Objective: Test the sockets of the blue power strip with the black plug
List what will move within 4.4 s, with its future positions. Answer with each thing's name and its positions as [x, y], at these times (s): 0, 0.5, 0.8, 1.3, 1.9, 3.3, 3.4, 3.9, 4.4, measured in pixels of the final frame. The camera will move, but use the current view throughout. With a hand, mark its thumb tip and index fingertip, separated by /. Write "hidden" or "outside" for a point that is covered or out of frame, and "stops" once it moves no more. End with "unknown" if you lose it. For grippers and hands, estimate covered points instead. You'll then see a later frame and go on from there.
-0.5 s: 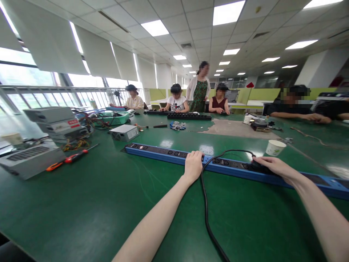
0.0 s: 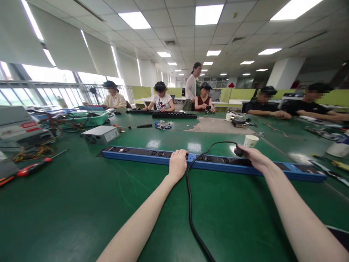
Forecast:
black plug with cable: [239, 151] [253, 148] [275, 146] [267, 160] [256, 160] [256, 161] [256, 161] [278, 156] [291, 162]
left hand: [184, 157]/[189, 156] [209, 163]/[206, 154] [215, 174]/[219, 165] [239, 234]/[250, 226] [202, 165]/[205, 157] stops
right hand: [236, 147]/[236, 150] [250, 150]/[247, 147] [271, 151]/[268, 144] [264, 159]/[263, 158] [261, 162]/[256, 159] [256, 160]/[257, 159] [257, 159]/[258, 157] [278, 154]/[280, 151] [291, 161]/[292, 160]

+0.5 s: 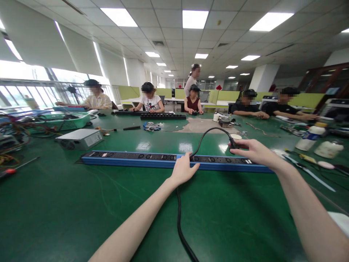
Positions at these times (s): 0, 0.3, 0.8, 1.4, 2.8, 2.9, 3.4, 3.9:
black plug with cable: [234, 147] [253, 144] [247, 157] [238, 157] [238, 158] [238, 158] [256, 153] [266, 157]
left hand: [195, 163]/[193, 154] [200, 173]/[204, 165] [221, 229]/[232, 220] [189, 165]/[192, 158] stops
right hand: [231, 149]/[229, 146] [250, 149]/[248, 143] [244, 156]/[244, 155] [242, 159]/[238, 156] [238, 158]/[239, 156] [239, 156]/[239, 155] [256, 151]/[258, 148] [267, 157]/[268, 156]

